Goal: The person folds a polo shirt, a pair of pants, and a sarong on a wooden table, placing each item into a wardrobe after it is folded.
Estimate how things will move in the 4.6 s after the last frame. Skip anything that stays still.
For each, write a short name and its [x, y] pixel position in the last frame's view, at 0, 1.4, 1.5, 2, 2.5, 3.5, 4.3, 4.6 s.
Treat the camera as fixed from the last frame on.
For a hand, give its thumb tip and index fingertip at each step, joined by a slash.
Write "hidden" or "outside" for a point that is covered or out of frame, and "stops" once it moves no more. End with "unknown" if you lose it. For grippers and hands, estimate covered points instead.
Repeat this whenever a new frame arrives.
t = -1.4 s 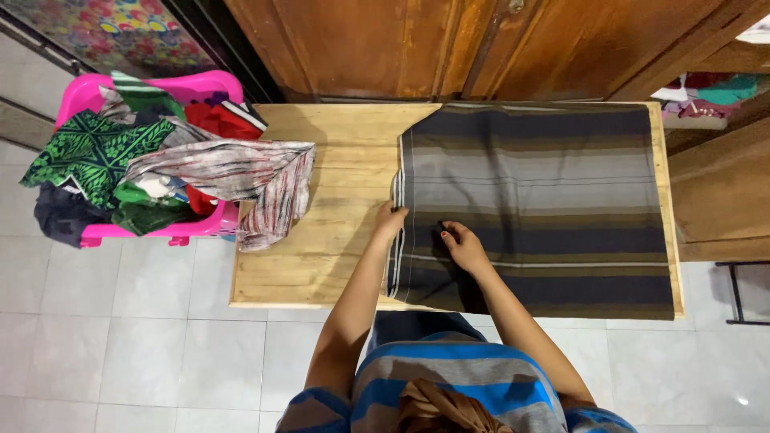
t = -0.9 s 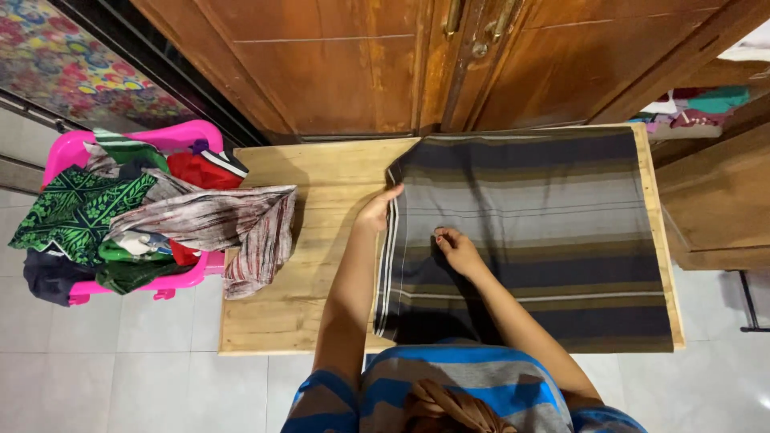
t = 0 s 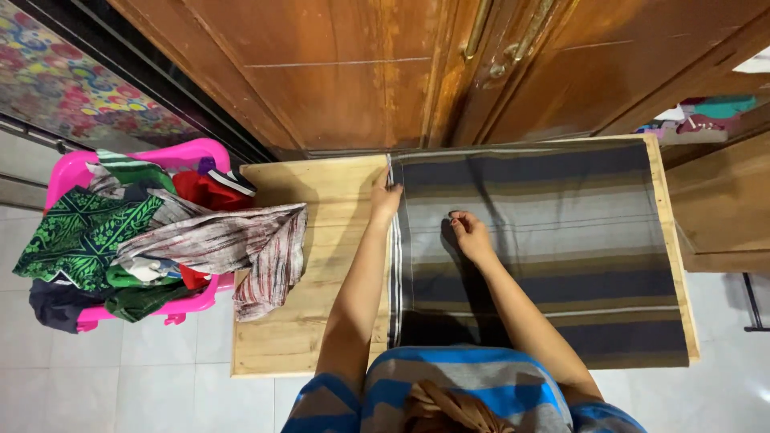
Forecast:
striped gray, navy and olive sarong: [533, 253] [460, 269] [447, 274] [436, 273] [437, 270] [440, 272] [438, 268] [432, 270]
left hand: [401, 185]/[390, 165] [332, 253]/[318, 242] [321, 256]/[308, 246] [316, 275]/[311, 257] [329, 290]/[328, 277] [318, 307]/[302, 296] [321, 310]/[300, 298] [357, 309]/[348, 288]
right hand: [453, 219]/[451, 215] [388, 282]/[398, 255] [375, 285]/[386, 259] [321, 392]/[322, 364] [382, 306]/[381, 309] [397, 311]/[398, 297] [368, 343]/[366, 318] [401, 309]/[409, 286]

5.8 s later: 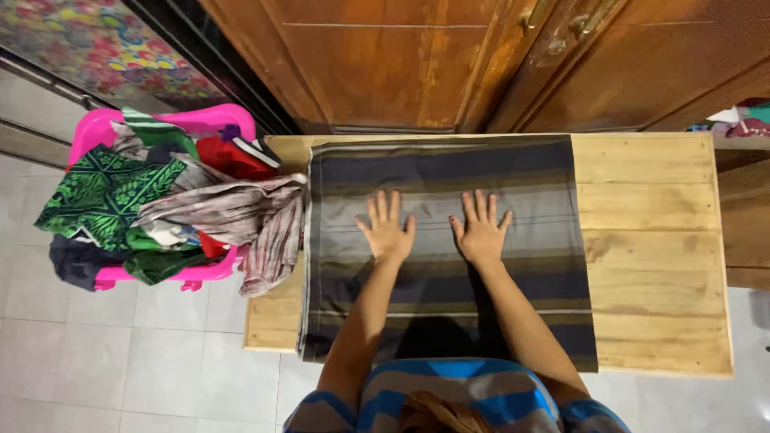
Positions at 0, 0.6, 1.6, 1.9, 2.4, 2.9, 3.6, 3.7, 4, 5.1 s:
striped gray, navy and olive sarong: [445, 247] [451, 238] [448, 228] [445, 228] [454, 223] [465, 244] [458, 231] [455, 227] [451, 235] [441, 228]
left hand: [415, 219]/[398, 193] [381, 158]/[377, 147] [473, 160]/[468, 136] [472, 158]/[467, 134] [473, 160]/[465, 134] [382, 177]/[366, 154] [372, 180]/[362, 154] [376, 205]/[368, 178] [363, 258]/[353, 233] [366, 284]/[358, 259]
right hand: [450, 220]/[462, 194] [467, 146]/[468, 130] [537, 125]/[539, 112] [557, 112]/[556, 98] [544, 124]/[557, 102] [442, 173]/[451, 153] [387, 173]/[401, 149] [381, 205]/[390, 179] [399, 254]/[408, 228] [390, 293]/[393, 267]

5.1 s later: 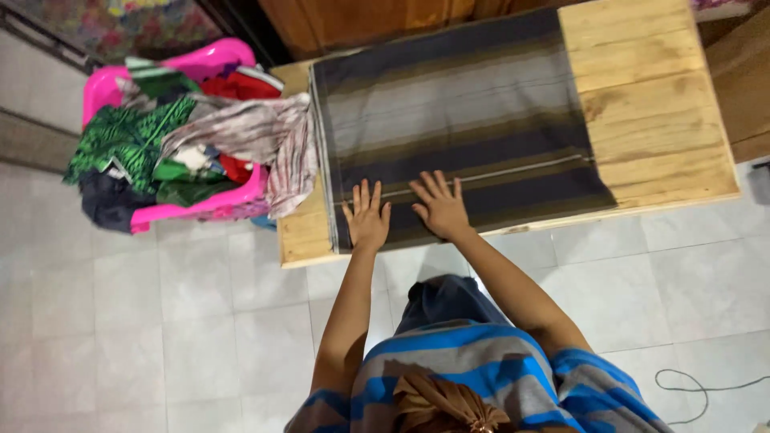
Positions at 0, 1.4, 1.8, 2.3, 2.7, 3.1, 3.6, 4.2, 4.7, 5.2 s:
striped gray, navy and olive sarong: [455, 135] [473, 133] [475, 128] [478, 129] [479, 129] [477, 142] [478, 114] [463, 93] [470, 101] [511, 154]
left hand: [388, 204]/[377, 181] [546, 184]/[539, 157] [549, 185]/[542, 159] [550, 186]/[543, 159] [516, 230]/[524, 206] [475, 233]/[484, 227] [462, 141]/[459, 139] [465, 61]/[468, 44] [479, 111]/[479, 85] [516, 175]/[517, 165]
right hand: [412, 207]/[412, 183] [574, 157]/[579, 135] [597, 130]/[602, 122] [600, 125]/[608, 113] [585, 221]/[573, 195] [592, 230]/[569, 226] [610, 119]/[600, 113] [583, 40]/[597, 10] [513, 98]/[526, 72] [556, 144]/[563, 119]

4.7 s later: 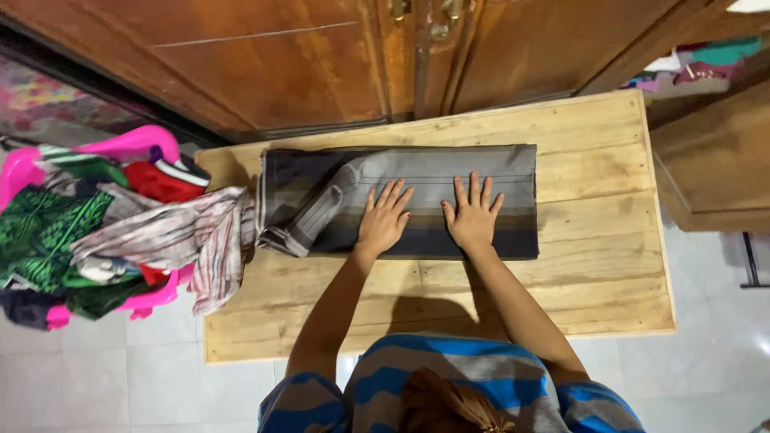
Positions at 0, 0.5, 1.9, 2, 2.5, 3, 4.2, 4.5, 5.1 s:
striped gray, navy and olive sarong: [401, 202] [441, 259] [444, 266] [444, 266] [445, 268] [444, 272] [446, 267] [435, 269] [441, 264]
left hand: [409, 213]/[410, 187] [443, 284]/[446, 271] [321, 263]/[291, 260] [326, 269]/[315, 275] [320, 261]/[307, 257] [323, 249]/[319, 240] [308, 234]/[299, 231] [343, 254]/[322, 233] [322, 274]/[290, 264]
right hand: [443, 202]/[458, 176] [486, 251]/[493, 225] [390, 241]/[388, 227] [389, 242]/[389, 228] [390, 242]/[390, 228] [391, 243]/[390, 229] [380, 215]/[380, 211] [358, 257]/[356, 237] [360, 275]/[363, 243]

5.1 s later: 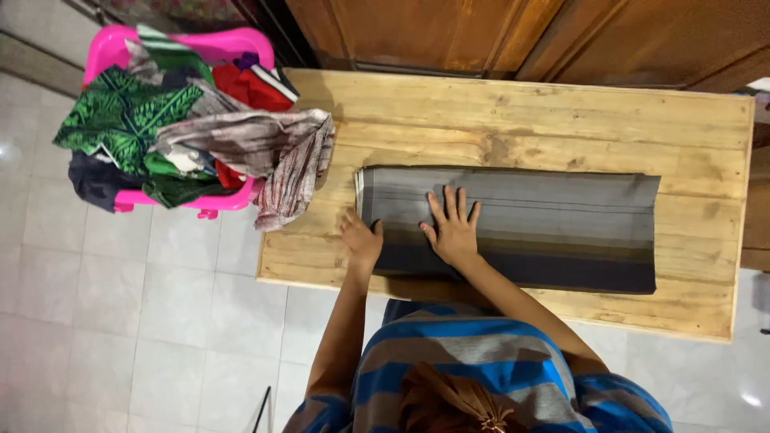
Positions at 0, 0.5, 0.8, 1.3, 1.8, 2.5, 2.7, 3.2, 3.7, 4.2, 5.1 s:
striped gray, navy and olive sarong: [508, 230] [527, 225] [544, 221] [542, 221] [543, 224] [543, 213] [563, 213] [569, 207] [569, 208] [576, 213] [598, 214]
left hand: [378, 219]/[347, 204] [410, 221]/[403, 183] [497, 234]/[498, 189] [458, 214]/[454, 189] [483, 223]/[482, 185] [448, 212]/[441, 183] [487, 205]/[470, 167] [538, 216]/[533, 185] [534, 218]/[531, 187] [528, 216]/[515, 195] [583, 246]/[583, 213]
right hand: [421, 226]/[430, 194] [435, 222]/[443, 195] [520, 203]/[495, 193] [492, 239]/[506, 209] [496, 204]/[494, 179] [484, 222]/[490, 200] [501, 205]/[497, 190] [547, 219]/[551, 199] [569, 234]/[582, 210] [547, 230]/[561, 208] [594, 238]/[618, 216]

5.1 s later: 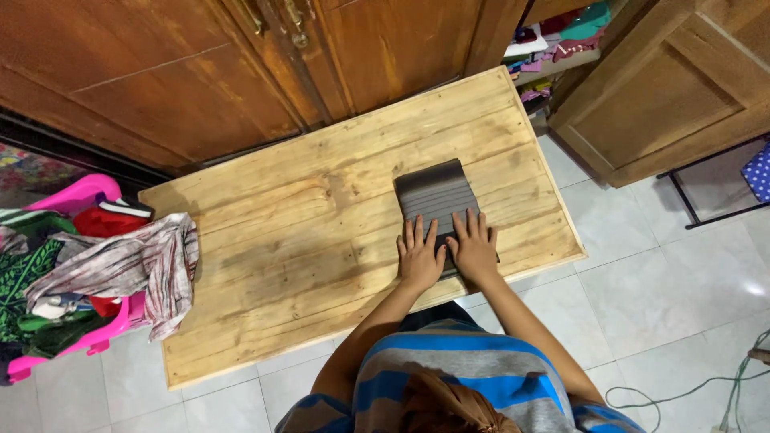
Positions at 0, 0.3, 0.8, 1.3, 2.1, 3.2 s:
striped gray, navy and olive sarong: [443, 216] [444, 228] [445, 223] [447, 193] [673, 127] [759, 5]
left hand: [444, 247]/[433, 220] [438, 215]/[434, 191] [435, 193]/[432, 168] [445, 212]/[439, 205] [647, 142]/[654, 148] [727, 25]/[719, 25]
right hand: [450, 237]/[458, 212] [441, 217]/[446, 194] [438, 192]/[443, 164] [472, 197]/[490, 185] [704, 136]/[688, 122] outside

